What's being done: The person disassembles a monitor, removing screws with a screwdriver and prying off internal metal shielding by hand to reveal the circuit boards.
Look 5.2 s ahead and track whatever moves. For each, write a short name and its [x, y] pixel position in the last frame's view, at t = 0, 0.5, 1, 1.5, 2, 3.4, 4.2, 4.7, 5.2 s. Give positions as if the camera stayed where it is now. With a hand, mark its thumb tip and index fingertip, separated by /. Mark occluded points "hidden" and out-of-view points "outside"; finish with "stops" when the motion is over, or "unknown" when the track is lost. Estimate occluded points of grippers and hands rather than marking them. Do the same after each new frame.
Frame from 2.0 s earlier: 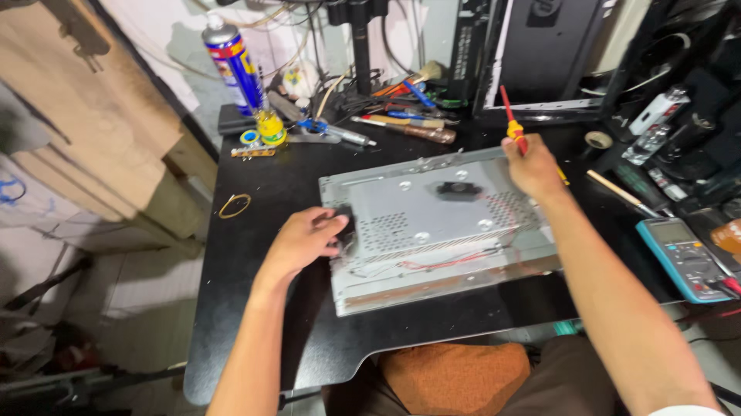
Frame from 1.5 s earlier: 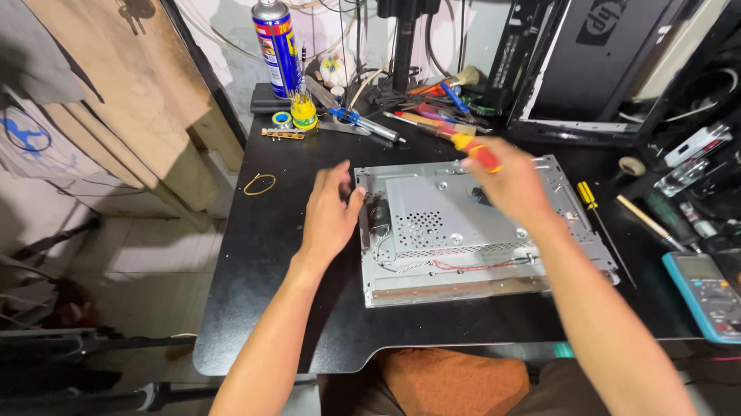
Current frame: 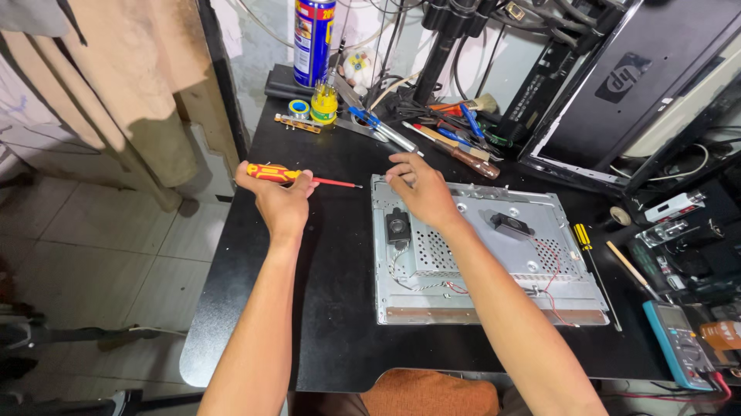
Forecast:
left hand: [306, 171]/[252, 160] [312, 171]/[263, 160] [312, 172]/[265, 161] [315, 170]/[266, 161] [315, 171]/[268, 161] [272, 175]/[280, 176] [269, 158]/[273, 193] [280, 159]/[281, 153] [290, 162]/[287, 162]
right hand: [390, 178]/[392, 158] [385, 185]/[386, 171] [385, 185]/[387, 174] stops

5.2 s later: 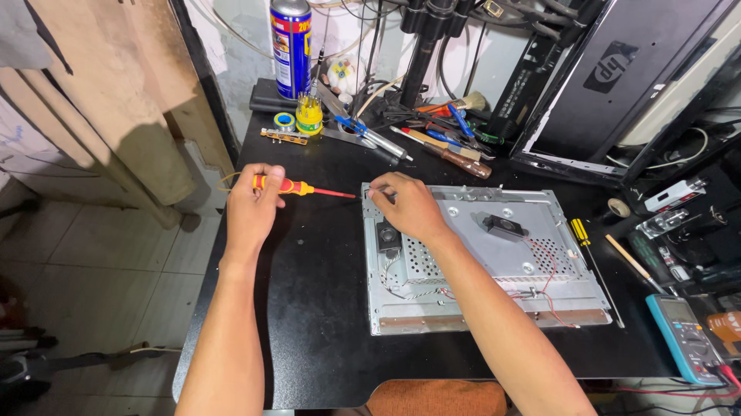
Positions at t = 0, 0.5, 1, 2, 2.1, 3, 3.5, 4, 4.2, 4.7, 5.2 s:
left hand: [278, 176]/[276, 177] [279, 176]/[269, 156] [280, 176]/[264, 145] [274, 169]/[273, 162] [268, 174]/[271, 160] [273, 179]/[260, 154] [272, 174]/[260, 154] [274, 178]/[268, 168] [281, 175]/[271, 153] [281, 176]/[263, 155] [282, 176]/[269, 158]

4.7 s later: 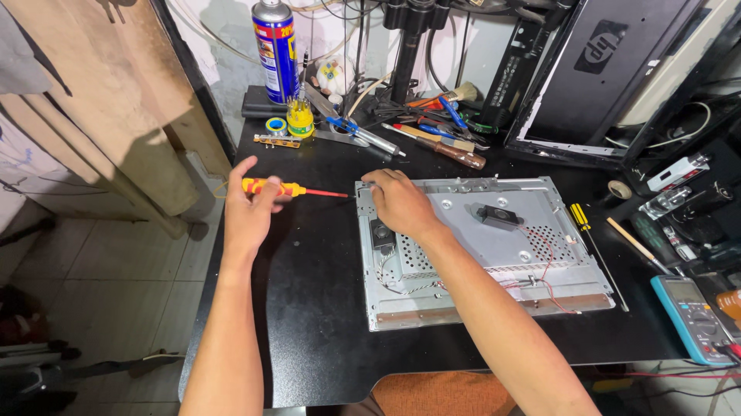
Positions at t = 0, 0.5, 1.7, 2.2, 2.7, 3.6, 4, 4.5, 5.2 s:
red and yellow screwdriver: [293, 190] [294, 191] [293, 191] [282, 188] [277, 184] [232, 181] [231, 181] [235, 177] [266, 191]
small screw: hidden hidden [352, 202] [346, 196] [342, 181] hidden hidden hidden hidden
left hand: [274, 182]/[256, 162] [276, 182]/[262, 165] [275, 182]/[262, 166] [256, 179]/[244, 161] [247, 178]/[236, 161] [199, 188]/[187, 184] [200, 186]/[188, 184] [201, 181]/[184, 178] [229, 180]/[216, 173]
right hand: [376, 189]/[367, 180] [372, 190]/[366, 185] [370, 194]/[365, 188] [370, 196]/[366, 190] [348, 191]/[343, 170] [297, 161]/[296, 154] [296, 155]/[292, 148] [304, 155]/[302, 153] [355, 211]/[362, 195]

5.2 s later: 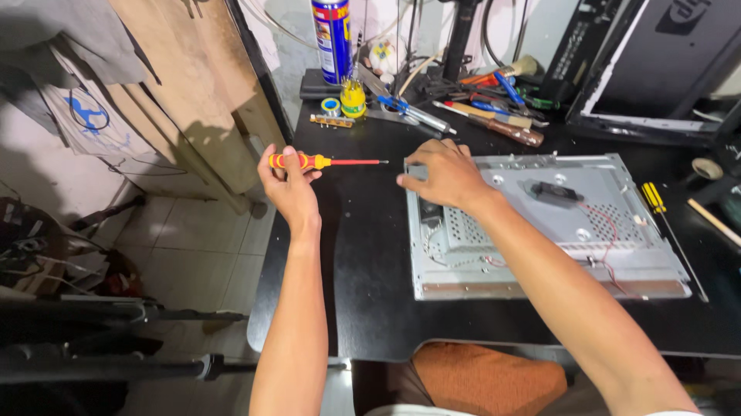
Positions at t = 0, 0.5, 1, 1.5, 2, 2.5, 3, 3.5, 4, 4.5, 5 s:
red and yellow screwdriver: [320, 162] [329, 169] [343, 188] [352, 231] [357, 255] [359, 269] [361, 270] [362, 270] [360, 271] [361, 270] [361, 278]
left hand: [287, 150]/[275, 144] [298, 155]/[284, 147] [320, 164]/[309, 153] [327, 203]/[316, 203] [333, 226]/[324, 233] [340, 266]/[344, 255] [346, 268]/[344, 256] [346, 268]/[342, 256] [343, 269]/[343, 256] [343, 268]/[342, 257] [350, 289]/[339, 262]
right hand: [402, 182]/[409, 167] [431, 187]/[447, 166] [443, 184]/[454, 169] [436, 191]/[439, 187] [404, 266]/[398, 255] [416, 239]/[410, 234] [419, 227]/[414, 226] [420, 227]/[414, 226] [419, 228]/[413, 227] [419, 229]/[414, 227] [427, 219]/[420, 218]

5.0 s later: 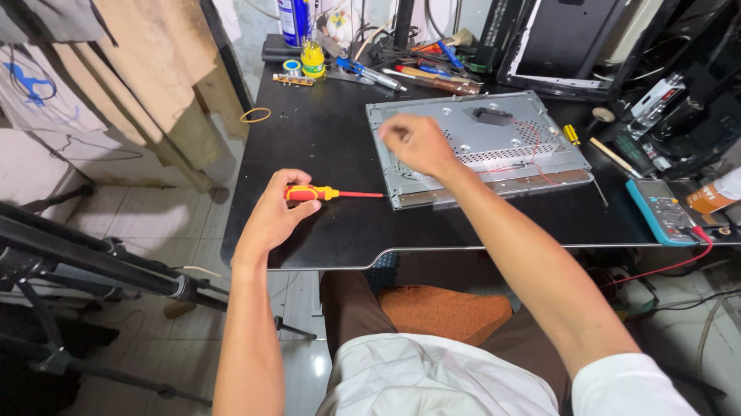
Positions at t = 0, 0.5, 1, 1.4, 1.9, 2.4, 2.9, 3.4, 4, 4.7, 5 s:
left hand: [318, 203]/[308, 180] [313, 197]/[309, 185] [317, 205]/[310, 190] [318, 202]/[312, 189] [316, 192]/[312, 190] [321, 207]/[317, 192] [319, 196]/[314, 188] [320, 201]/[313, 204] [310, 182]/[307, 180] [295, 188]/[300, 165] [301, 172]/[304, 168]
right hand: [381, 146]/[376, 148] [408, 136]/[418, 121] stops

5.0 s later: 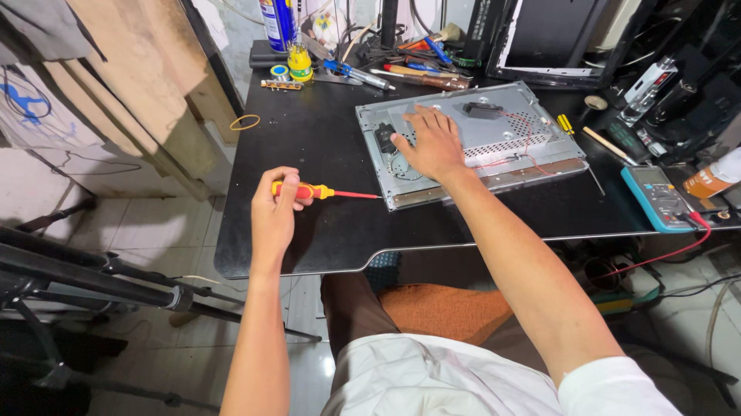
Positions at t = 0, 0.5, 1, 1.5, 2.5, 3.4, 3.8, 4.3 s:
left hand: [293, 178]/[296, 173] [296, 185]/[294, 178] [300, 181]/[287, 157] [304, 187]/[292, 163] [295, 190]/[286, 175] [290, 184]/[289, 168] [283, 181]/[285, 170] [295, 185]/[286, 163]

